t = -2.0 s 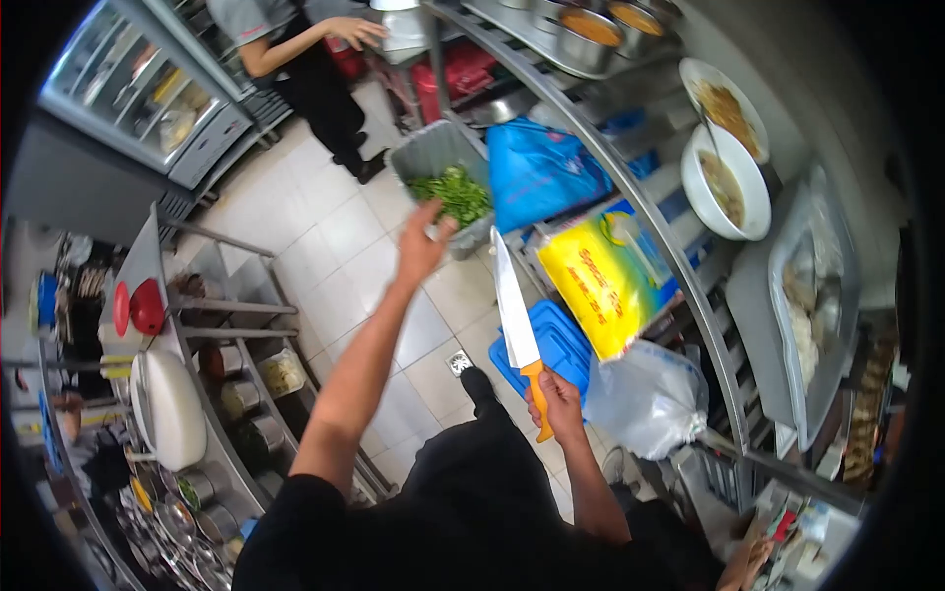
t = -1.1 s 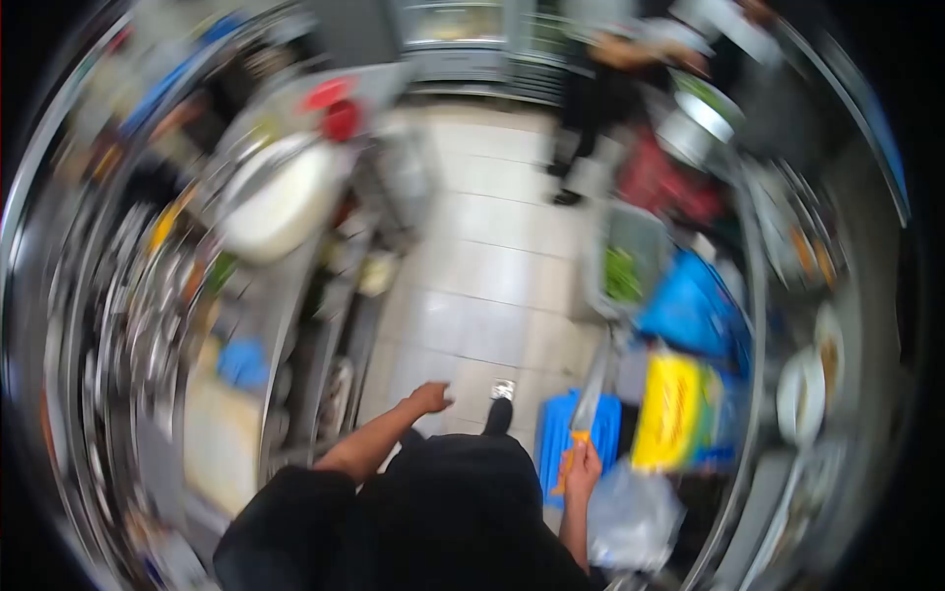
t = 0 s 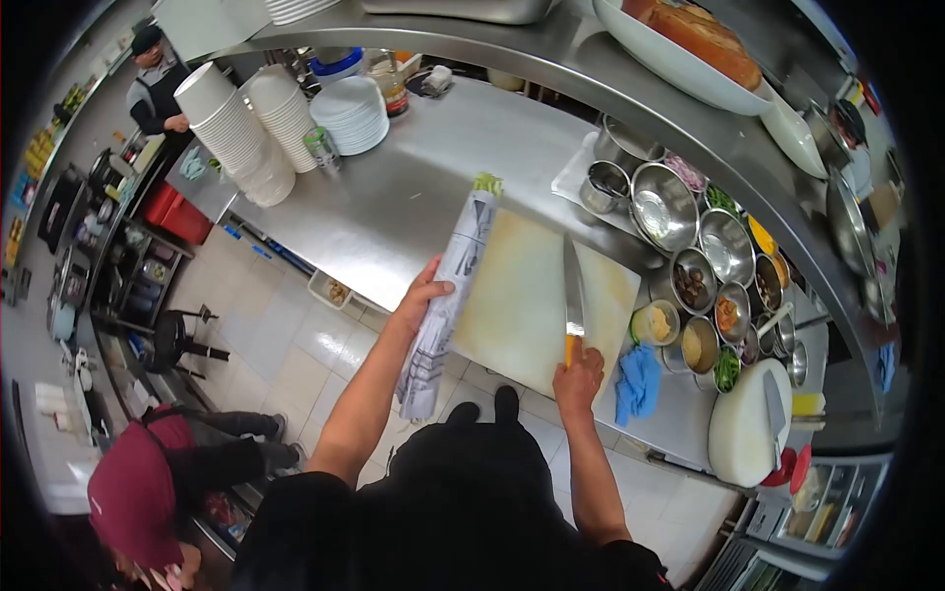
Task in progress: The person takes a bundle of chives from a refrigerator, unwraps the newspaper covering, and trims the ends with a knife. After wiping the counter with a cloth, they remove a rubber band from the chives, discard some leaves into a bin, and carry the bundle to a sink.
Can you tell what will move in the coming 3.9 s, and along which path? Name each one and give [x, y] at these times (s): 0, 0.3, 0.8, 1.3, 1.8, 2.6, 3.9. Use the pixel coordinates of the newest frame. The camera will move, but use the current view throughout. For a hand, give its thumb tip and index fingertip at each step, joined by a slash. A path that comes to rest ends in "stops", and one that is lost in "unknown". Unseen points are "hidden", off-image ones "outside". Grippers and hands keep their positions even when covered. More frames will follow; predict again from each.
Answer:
chef's knife with orange handle: [574, 310] [569, 385] stops
bundle of green chives: [450, 288] [500, 331] [463, 443] [474, 557] [497, 590] outside [446, 534]
sheet of newspaper: [447, 300] [495, 342] [461, 450] [479, 558] [497, 590] outside [446, 534]
left hand: [453, 278]/[458, 250] [517, 303]/[498, 274] [483, 449]/[474, 402] [477, 547]/[448, 545] [504, 586]/[476, 585] outside [456, 527]/[420, 516]
right hand: [568, 357]/[580, 335] [538, 280]/[536, 270] [529, 227]/[527, 228] [422, 298]/[420, 299] [368, 484]/[370, 485] outside [532, 379]/[531, 361]

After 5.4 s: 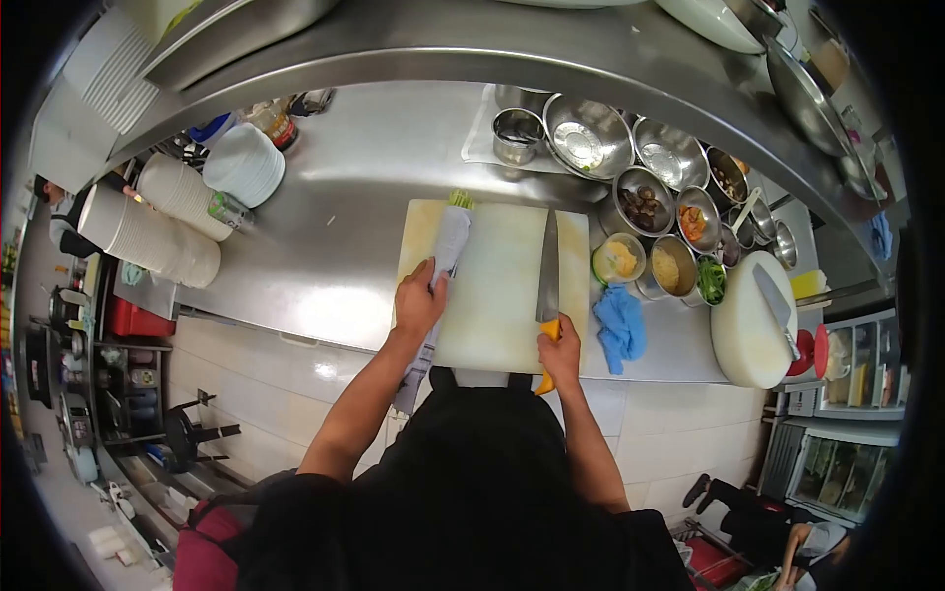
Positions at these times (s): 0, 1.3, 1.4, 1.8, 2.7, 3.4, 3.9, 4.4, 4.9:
chef's knife with orange handle: [548, 303] [558, 294] [563, 281] [558, 275] stops
bundle of green chives: [437, 288] [480, 298] [475, 299] [433, 297] [435, 315] [409, 267] [376, 184] [419, 208] [414, 219]
sheet of newspaper: [434, 300] [406, 289] [406, 291] [408, 250] [418, 262] [423, 272] [410, 259] stops
left hand: [443, 273]/[432, 255] [513, 328]/[471, 270] [499, 326]/[464, 269] [451, 322]/[455, 278] [449, 349]/[452, 346] [459, 352]/[454, 347] [452, 215]/[425, 188] [460, 229]/[441, 217] [466, 240]/[453, 238]
right hand: [545, 332]/[549, 311] [557, 324]/[568, 296] [565, 320]/[573, 291] [517, 300]/[519, 264] [483, 308]/[450, 276] [472, 267]/[449, 251] [408, 266]/[391, 189] [425, 276]/[422, 237] [422, 274]/[427, 238]

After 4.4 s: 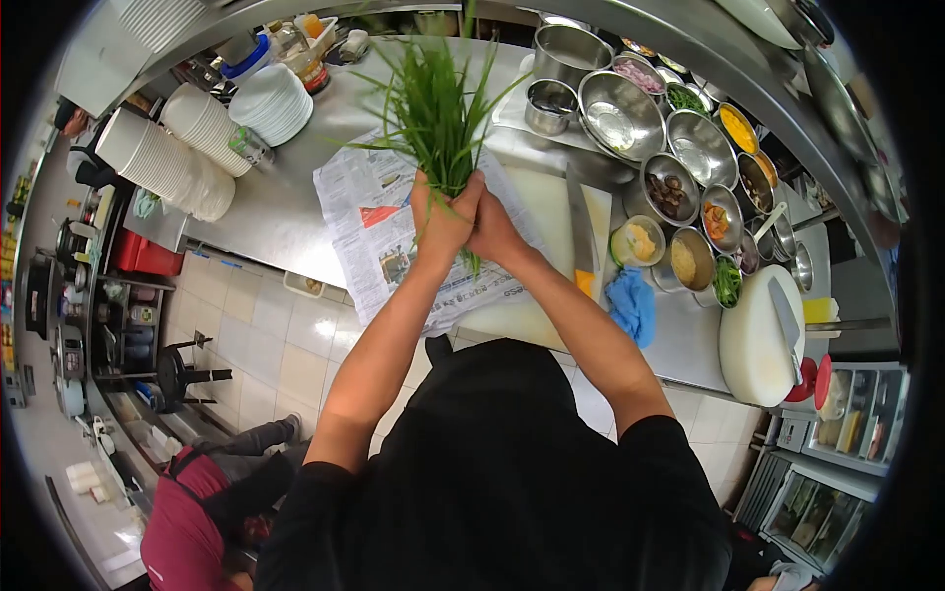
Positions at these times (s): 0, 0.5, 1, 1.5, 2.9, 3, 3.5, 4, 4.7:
chef's knife with orange handle: [582, 244] [582, 244] [582, 244] [582, 244] [582, 244] [582, 244] [582, 244] [596, 250] [525, 246]
bundle of green chives: [443, 148] [436, 157] [445, 146] [497, 161] [402, 248] [401, 255] [408, 253] [418, 248] [408, 252]
left hand: [482, 172]/[464, 159] [487, 182]/[473, 179] [486, 174]/[469, 166] [484, 180]/[449, 143] [363, 259]/[372, 259] [389, 281]/[391, 280] [459, 270]/[434, 219] [466, 258]/[453, 190] [456, 198]/[446, 180]
right hand: [439, 220]/[442, 179] [436, 218]/[447, 181] [433, 214]/[437, 184] [460, 199]/[463, 168] [418, 240]/[405, 231] [416, 244]/[404, 237] [504, 241]/[511, 212] [582, 281]/[599, 264] [528, 276]/[535, 256]

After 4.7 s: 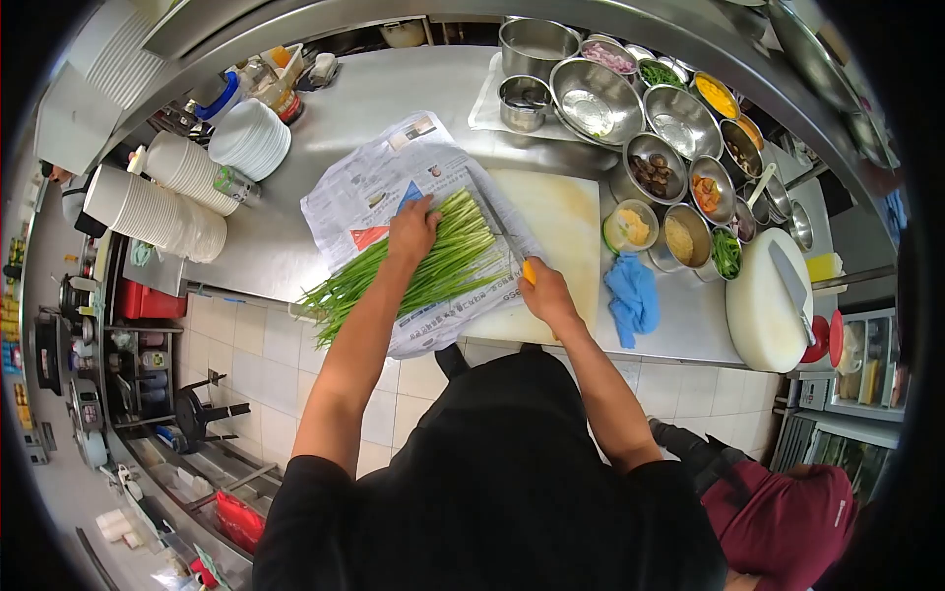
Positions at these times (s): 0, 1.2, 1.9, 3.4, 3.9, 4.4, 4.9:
chef's knife with orange handle: [515, 248] [516, 242] [478, 263] [543, 228] stops
bundle of green chives: [402, 269] [397, 266] [395, 271] [383, 265] [370, 262] [363, 263] [345, 263]
left hand: [441, 209]/[429, 192] [456, 260]/[431, 201] [454, 258]/[430, 213] [420, 231]/[426, 214] [407, 222]/[421, 212] [408, 226]/[415, 215] [379, 218]/[392, 202]
right hand: [523, 277]/[528, 256] [519, 276]/[529, 263] [492, 295]/[502, 290] [442, 259]/[442, 251] [405, 239]/[416, 236] [396, 250]/[402, 229] [502, 279]/[503, 270]

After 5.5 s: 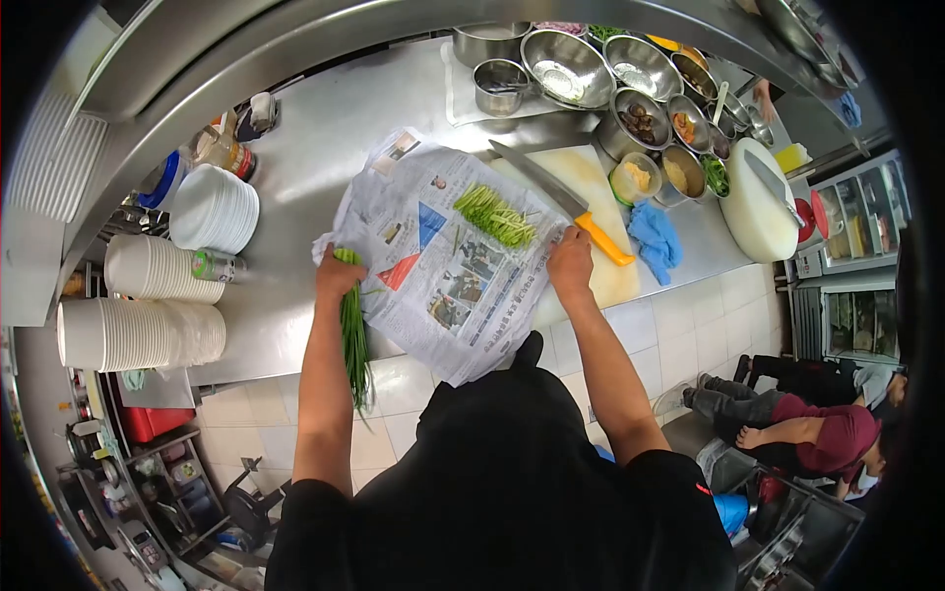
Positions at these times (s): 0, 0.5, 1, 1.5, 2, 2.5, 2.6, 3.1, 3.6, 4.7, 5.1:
bundle of green chives: [353, 325] [415, 299] [415, 322] [443, 357] [576, 385] [716, 465] [721, 461] [700, 442] [491, 506] [457, 507] [489, 516]
sheet of newspaper: [446, 254] [474, 252] [486, 261] [473, 292] [602, 339] [695, 478] [707, 500] [752, 490] hidden hidden hidden
blue cleaning cloth: [654, 239] [654, 239] [654, 239] [654, 239] [654, 239] [654, 239] [654, 239] [654, 239] [654, 239] [432, 194] [313, 230]
left hand: [359, 268]/[329, 244] [456, 258]/[443, 217] [488, 304]/[489, 262] [464, 313]/[449, 265] [603, 374]/[621, 309] [737, 454]/[752, 414] [744, 447]/[756, 409] [732, 419]/[738, 373] [513, 489]/[503, 469] [456, 486]/[439, 469] [496, 505]/[479, 495]
right hand: [552, 242]/[566, 226] [522, 208]/[524, 204] [472, 226]/[480, 191] [469, 286]/[471, 267] [627, 347]/[614, 323] [726, 492]/[731, 474] [732, 512]/[738, 498] [739, 494]/[756, 502] [607, 440]/[609, 423] [447, 217]/[437, 212] [325, 221]/[314, 213]

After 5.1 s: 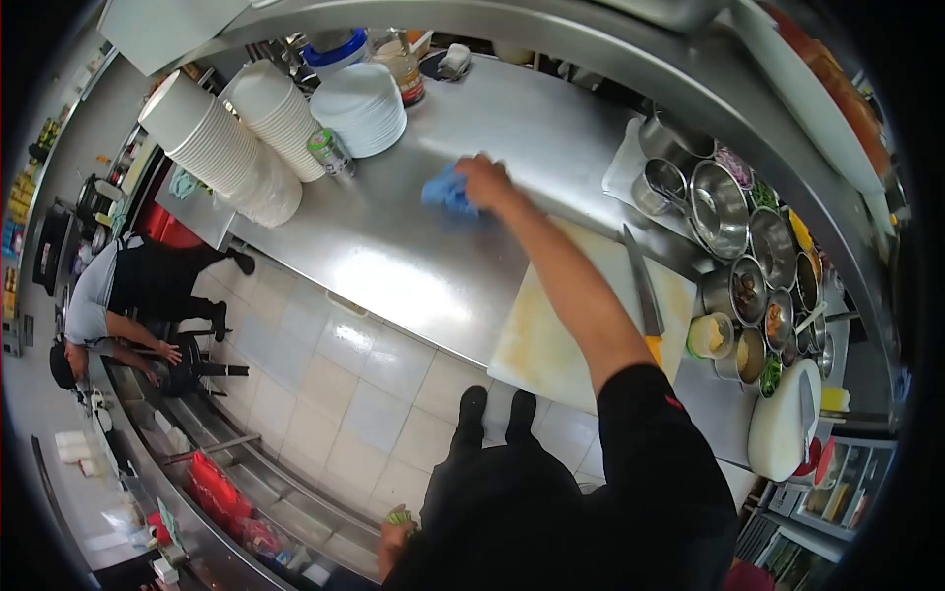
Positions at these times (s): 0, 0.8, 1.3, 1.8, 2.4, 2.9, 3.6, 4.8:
bundle of green chives: [400, 525] [379, 515] [382, 511] [382, 516] [378, 501] [376, 471] [379, 448] outside
blue cleaning cloth: [450, 192] [579, 180] [335, 327] [486, 148] [346, 255] [441, 413] [572, 482] [479, 519]
left hand: [414, 520]/[404, 502] [384, 496]/[376, 477] [387, 493]/[378, 476] [387, 494]/[378, 474] [383, 479]/[377, 458] [390, 451]/[389, 428] [398, 426]/[411, 394] [576, 580]/[578, 550]
right hand: [466, 193]/[460, 179] [565, 187]/[577, 164] [364, 323]/[351, 323] [479, 168]/[483, 149] [367, 241]/[351, 239] [452, 382]/[436, 379] [583, 476]/[576, 458] [552, 585]/[558, 574]

